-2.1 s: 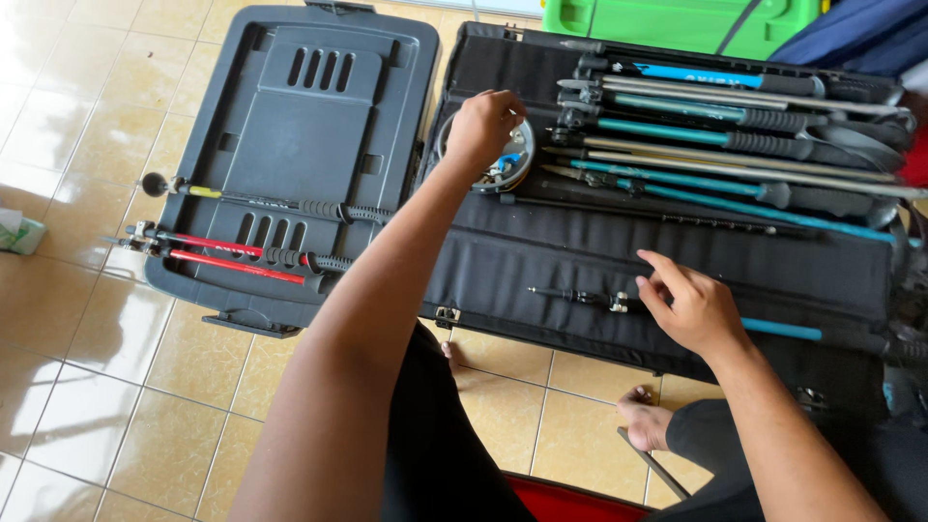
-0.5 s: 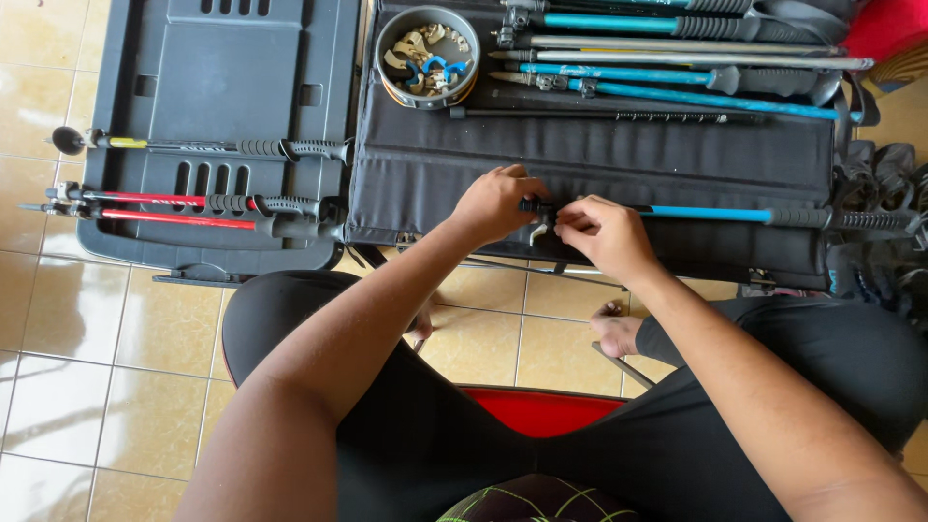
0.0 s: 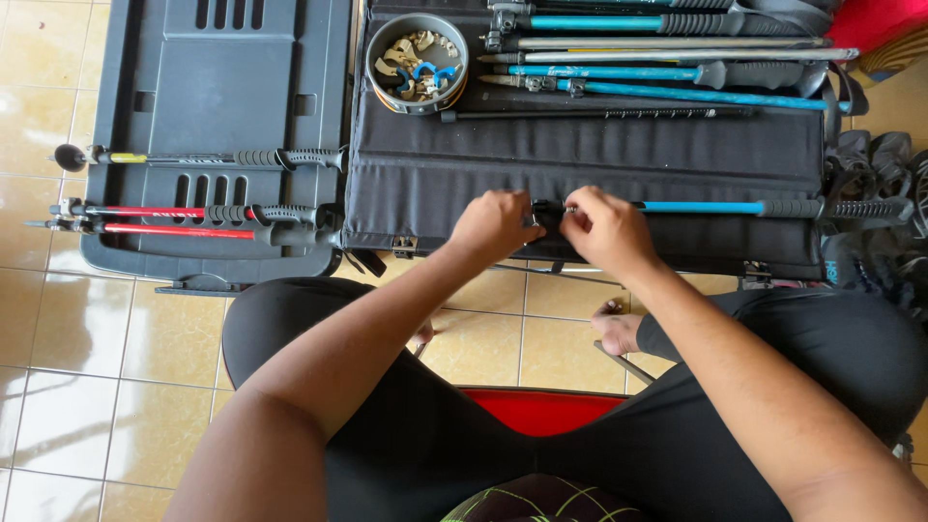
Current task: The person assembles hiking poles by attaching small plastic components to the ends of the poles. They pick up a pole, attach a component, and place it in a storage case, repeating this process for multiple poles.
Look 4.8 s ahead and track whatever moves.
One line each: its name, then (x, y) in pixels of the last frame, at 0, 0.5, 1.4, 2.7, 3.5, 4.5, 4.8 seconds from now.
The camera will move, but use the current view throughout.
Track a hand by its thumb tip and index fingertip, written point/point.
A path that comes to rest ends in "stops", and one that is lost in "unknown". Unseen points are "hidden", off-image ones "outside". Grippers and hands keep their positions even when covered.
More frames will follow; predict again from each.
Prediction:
small beige plastic lock lever: (532, 232) (531, 233) (539, 214) (535, 216) (544, 218) (542, 213) (539, 211)
left hand: (538, 232)/(524, 219) (532, 225)/(533, 217) (542, 210)/(539, 208) (536, 218)/(534, 213) (545, 218)/(535, 218) (540, 208)/(529, 212) (537, 210)/(527, 211)
right hand: (567, 216)/(568, 206) (554, 209)/(551, 196) (555, 206)/(550, 189) (553, 207)/(552, 196) (556, 204)/(553, 192) (544, 212)/(548, 197) (541, 213)/(548, 201)

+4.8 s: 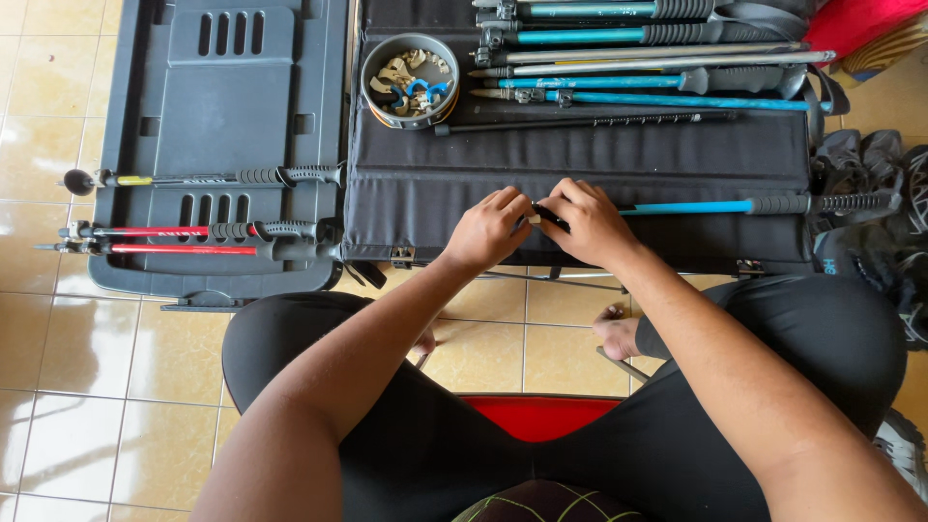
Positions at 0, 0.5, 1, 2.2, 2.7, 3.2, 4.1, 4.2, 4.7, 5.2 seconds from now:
blue trekking pole with dark grey grip: (687, 207) (688, 211) (685, 212) (666, 198) (671, 199) (678, 204) (692, 217) stops
tiny metal thumb nut: hidden hidden hidden hidden hidden hidden (529, 161) (525, 176) (526, 189) (533, 195)
left hand: (531, 218)/(522, 219) (525, 227)/(522, 216) (519, 218)/(519, 206) (436, 82)/(433, 76) (445, 89)/(436, 77) (446, 76)/(441, 65) (532, 164)/(538, 151) (523, 182)/(530, 165) (533, 192)/(535, 178) (539, 200)/(541, 185)

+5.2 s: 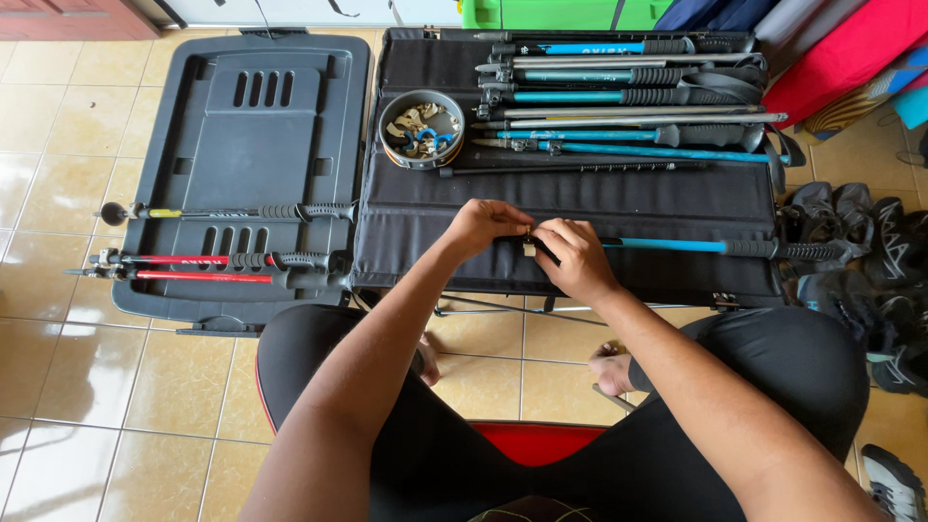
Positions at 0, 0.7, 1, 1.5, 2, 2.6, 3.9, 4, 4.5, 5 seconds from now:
small beige plastic lock lever: (529, 249) (529, 252) (525, 263) (526, 269) (527, 264) stops
left hand: (533, 232)/(535, 219) (526, 227)/(523, 226) (515, 228)/(519, 221) (527, 247)/(536, 238) (526, 235)/(522, 222) (530, 242)/(532, 227) (531, 237)/(533, 227) (531, 237)/(531, 227) (523, 235)/(523, 230) (529, 232)/(532, 225)
right hand: (530, 248)/(532, 234) (534, 248)/(531, 237) (525, 258)/(531, 248) (524, 266)/(535, 257) (524, 259)/(533, 251) (525, 253)/(533, 245) stops

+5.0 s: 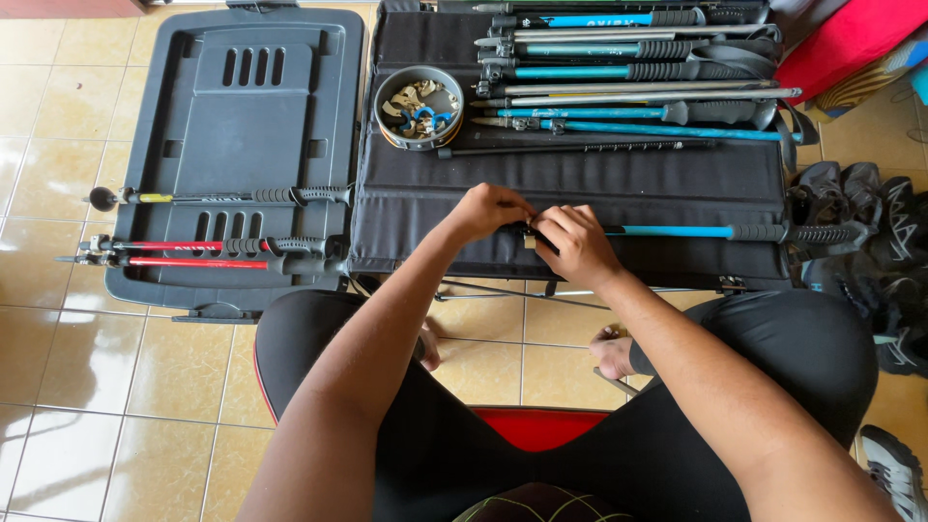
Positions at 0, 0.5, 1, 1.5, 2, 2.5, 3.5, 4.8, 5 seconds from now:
left hand: (531, 215)/(533, 208) (532, 210)/(535, 205) (532, 221)/(532, 212) (532, 222)/(534, 208) (536, 221)/(536, 208) (534, 216)/(532, 206) (526, 212)/(545, 196) (516, 214)/(536, 199) (517, 227)/(524, 217)

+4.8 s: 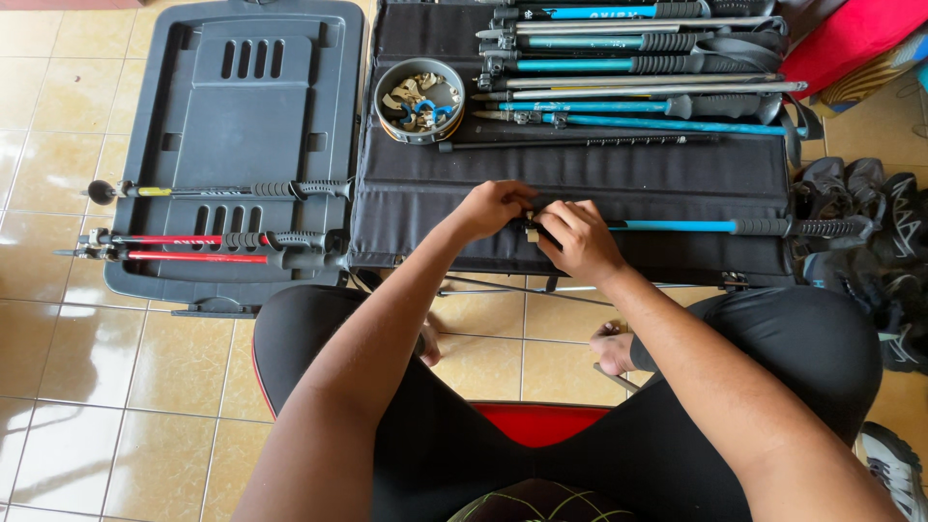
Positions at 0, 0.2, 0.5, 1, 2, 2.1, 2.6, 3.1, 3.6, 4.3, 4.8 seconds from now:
left hand: (517, 208)/(536, 194) (517, 222)/(524, 211) (527, 235)/(523, 217) (524, 237)/(524, 219) (524, 244)/(526, 221) (524, 243)/(524, 223) stops

